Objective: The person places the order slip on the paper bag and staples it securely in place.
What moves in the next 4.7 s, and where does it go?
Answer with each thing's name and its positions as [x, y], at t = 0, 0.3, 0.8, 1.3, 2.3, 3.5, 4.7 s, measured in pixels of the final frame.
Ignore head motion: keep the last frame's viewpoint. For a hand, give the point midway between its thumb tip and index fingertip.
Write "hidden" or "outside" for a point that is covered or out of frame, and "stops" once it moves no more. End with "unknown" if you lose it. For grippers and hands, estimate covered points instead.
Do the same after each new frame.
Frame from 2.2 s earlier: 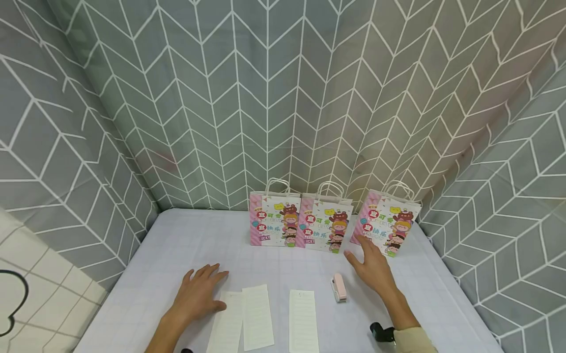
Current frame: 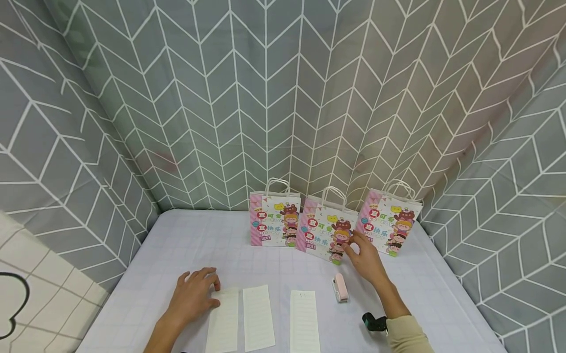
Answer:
pink cartoon paper bag: [325, 231] [327, 234] [327, 239] [324, 239] [320, 244] [317, 253] [299, 256]
white paper order slip: [223, 320] [222, 317] [222, 310] [226, 297] [234, 276] [250, 274] [280, 261]
left hand: [214, 303] [213, 297] [213, 288] [217, 276] [225, 264] [240, 263] [268, 252]
right hand: [345, 248] [347, 250] [349, 252] [344, 252] [343, 249] [339, 254] [322, 254]

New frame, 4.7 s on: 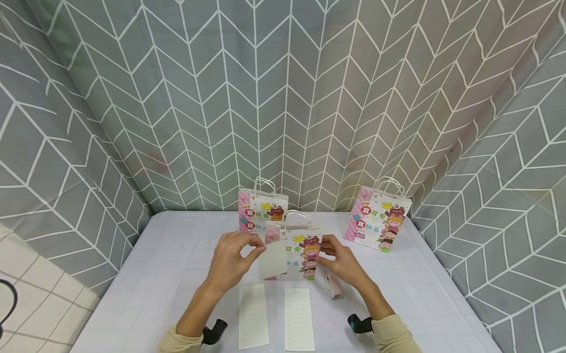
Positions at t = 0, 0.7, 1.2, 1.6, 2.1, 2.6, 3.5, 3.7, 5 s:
white paper order slip: [273, 260] [279, 254] [285, 254] stops
left hand: [261, 251] [269, 245] [275, 242] [275, 242] [273, 236] stops
right hand: [316, 252] [310, 254] [308, 255] [307, 256] [307, 256] [304, 255] [296, 239] stops

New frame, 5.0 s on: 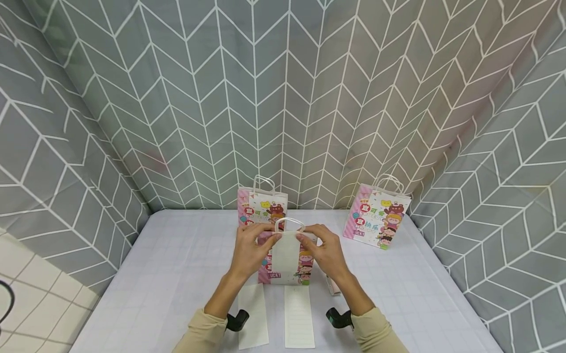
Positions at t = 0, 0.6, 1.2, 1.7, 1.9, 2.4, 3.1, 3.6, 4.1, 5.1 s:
small pink stapler: [333, 283] [333, 283] [333, 283] [333, 283] [332, 281] [330, 282] [325, 287] [326, 277] [327, 255] [330, 226]
right hand: [296, 237] [310, 239] [332, 262] [337, 282] [335, 283] [332, 284] [324, 290] [323, 281] [326, 257] [333, 224]

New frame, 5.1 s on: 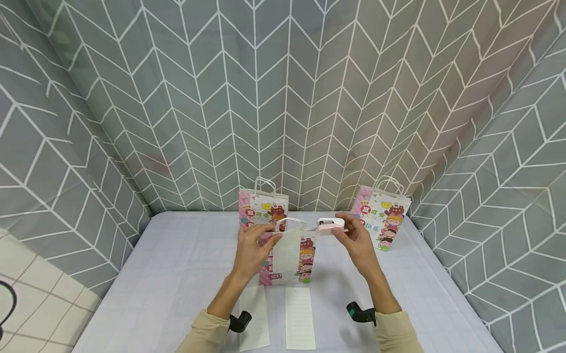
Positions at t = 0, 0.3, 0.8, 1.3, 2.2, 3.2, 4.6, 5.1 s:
small pink stapler: [331, 227] [321, 215] [296, 223] [292, 228] [290, 230] stops
right hand: [333, 225] [321, 214] [297, 221] [289, 226] [283, 227] [282, 229] [289, 238] [289, 239]

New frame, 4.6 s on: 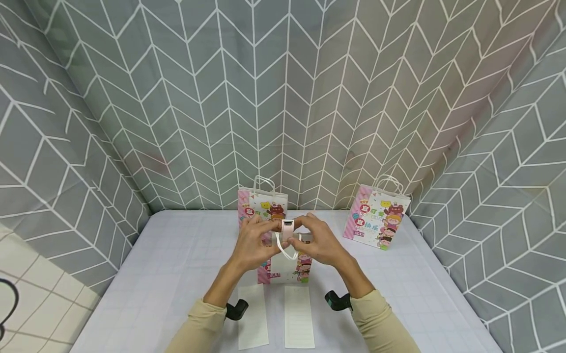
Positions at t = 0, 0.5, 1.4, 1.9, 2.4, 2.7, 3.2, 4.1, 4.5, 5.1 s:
pink cartoon paper bag: [285, 258] [285, 257] [286, 258] [285, 258] [285, 257] [285, 257] [284, 257] [284, 256] [281, 255] [270, 253]
white paper order slip: [284, 253] [284, 253] [285, 254] [284, 254] [284, 253] [284, 253] [284, 254] [285, 252] [281, 251] [270, 247]
small pink stapler: [287, 231] [288, 231] [288, 232] [288, 232] [288, 230] [289, 232] [295, 226] [313, 221] [321, 223] [327, 233]
left hand: [285, 237] [285, 238] [286, 238] [285, 238] [284, 238] [284, 238] [274, 233] [269, 248] [262, 250] [252, 247]
right hand: [288, 237] [288, 238] [289, 238] [288, 238] [287, 236] [287, 237] [293, 230] [312, 225] [321, 226] [327, 232]

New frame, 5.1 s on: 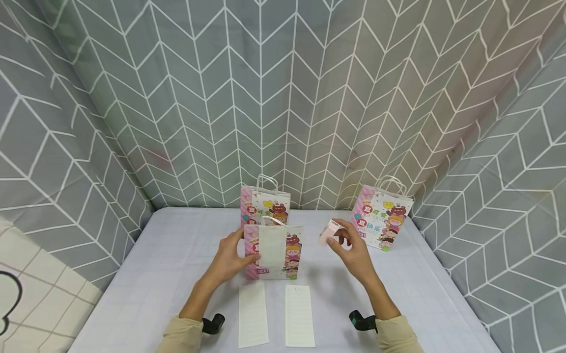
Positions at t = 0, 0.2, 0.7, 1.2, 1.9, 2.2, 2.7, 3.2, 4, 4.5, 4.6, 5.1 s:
pink cartoon paper bag: [272, 252] [267, 250] [259, 249] [250, 246] [235, 243] [229, 242] [218, 240] [208, 237] [191, 233] stops
white paper order slip: [272, 246] [267, 245] [258, 243] [249, 240] [234, 238] [228, 236] [217, 234] [207, 232] [190, 228] stops
small pink stapler: [330, 232] [332, 238] [334, 255] [335, 264] [340, 269] [342, 268] stops
left hand: [254, 245] [248, 245] [238, 244] [228, 243] [212, 242] [207, 242] [195, 242] [184, 241] [165, 239] [163, 238] stops
right hand: [329, 232] [332, 238] [331, 255] [334, 263] [339, 267] [342, 266] [344, 264] [346, 264] [348, 265] [349, 264] [349, 264] [351, 260]

